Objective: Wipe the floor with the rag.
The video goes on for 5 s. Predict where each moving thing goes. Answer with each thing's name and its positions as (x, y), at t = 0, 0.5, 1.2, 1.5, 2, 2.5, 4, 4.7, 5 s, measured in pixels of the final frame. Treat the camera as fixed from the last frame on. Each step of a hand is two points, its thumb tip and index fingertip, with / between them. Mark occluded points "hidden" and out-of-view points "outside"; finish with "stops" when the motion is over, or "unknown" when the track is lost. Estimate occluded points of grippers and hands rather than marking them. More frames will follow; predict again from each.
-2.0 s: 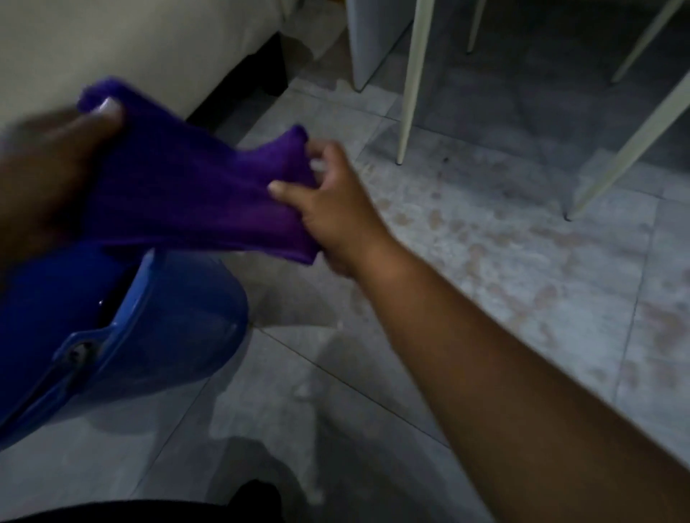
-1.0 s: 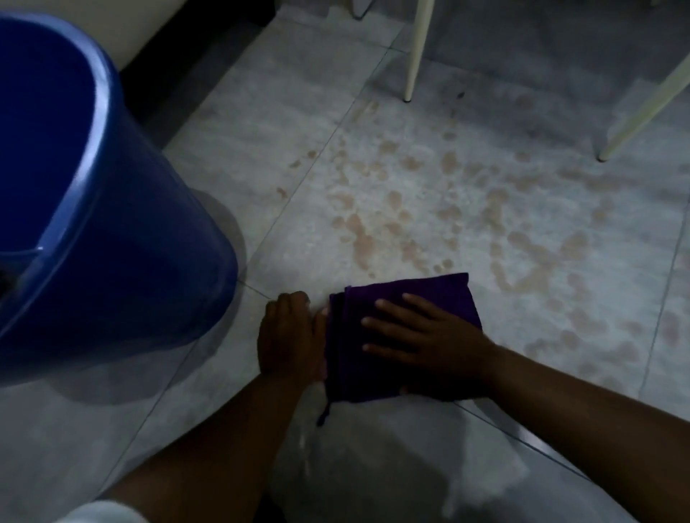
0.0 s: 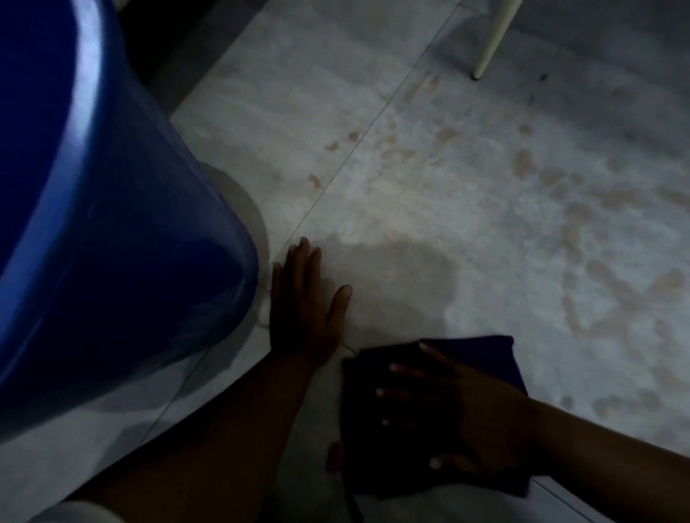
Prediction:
purple rag: (431, 418) (380, 212) (453, 138) (503, 253) (389, 140) (418, 56) (665, 111) (679, 252) (602, 261)
left hand: (345, 283)/(316, 248) (341, 276)/(306, 240) (343, 272)/(303, 238) (389, 227)/(355, 196) (414, 221)/(370, 192) (414, 220)/(371, 192) (489, 203)/(465, 158) (472, 272)/(456, 232) (480, 245)/(462, 227)
right hand: (421, 451)/(384, 410) (349, 230)/(345, 186) (421, 136)/(442, 101) (486, 274)/(466, 232) (365, 156)/(359, 116) (389, 54)/(421, 23) (632, 88)/outside (643, 256)/(658, 208) (564, 262)/(602, 225)

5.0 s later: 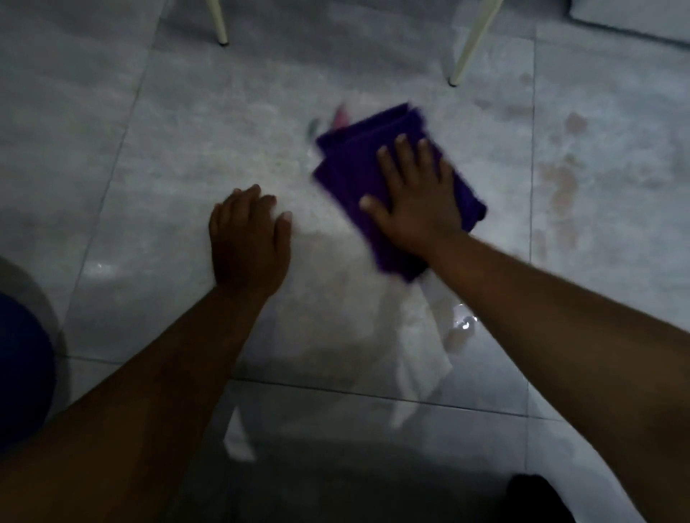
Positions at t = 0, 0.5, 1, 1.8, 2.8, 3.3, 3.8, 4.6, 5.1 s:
purple rag: (396, 188) (499, 292) (521, 144) (535, 73) (592, 108) (617, 267) (678, 244) (532, 101) (663, 193)
left hand: (281, 214)/(267, 202) (320, 248)/(303, 221) (403, 192)/(385, 164) (430, 171)/(413, 136) (432, 174)/(415, 132) (433, 173)/(413, 131) (490, 176)/(466, 140) (484, 173)/(462, 135) (420, 182)/(394, 146)
right hand: (365, 201)/(386, 154) (489, 322)/(457, 267) (499, 151)/(509, 110) (515, 75)/(523, 44) (577, 124)/(573, 85) (594, 287)/(593, 238) (654, 259)/(655, 211) (511, 109)/(522, 71) (631, 176)/(668, 161)

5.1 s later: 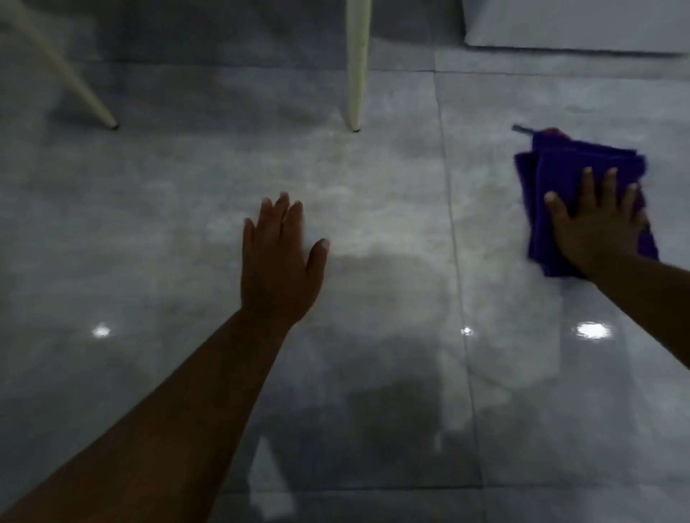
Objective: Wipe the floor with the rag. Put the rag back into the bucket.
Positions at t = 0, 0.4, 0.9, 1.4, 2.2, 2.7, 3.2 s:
purple rag: (586, 207) (336, 206) (232, 374) (431, 379) (239, 373) (244, 359) hidden
left hand: (322, 241)/(293, 206) (117, 340)/(84, 315) (29, 407)/outside (51, 402)/(3, 377) (175, 364)/(145, 355) (156, 334)/(158, 335) unknown
right hand: (548, 195)/(587, 172) (290, 200)/(336, 170) (222, 404)/(202, 351) (392, 362)/(449, 350) (224, 357)/(223, 300) (280, 314)/(308, 318) unknown

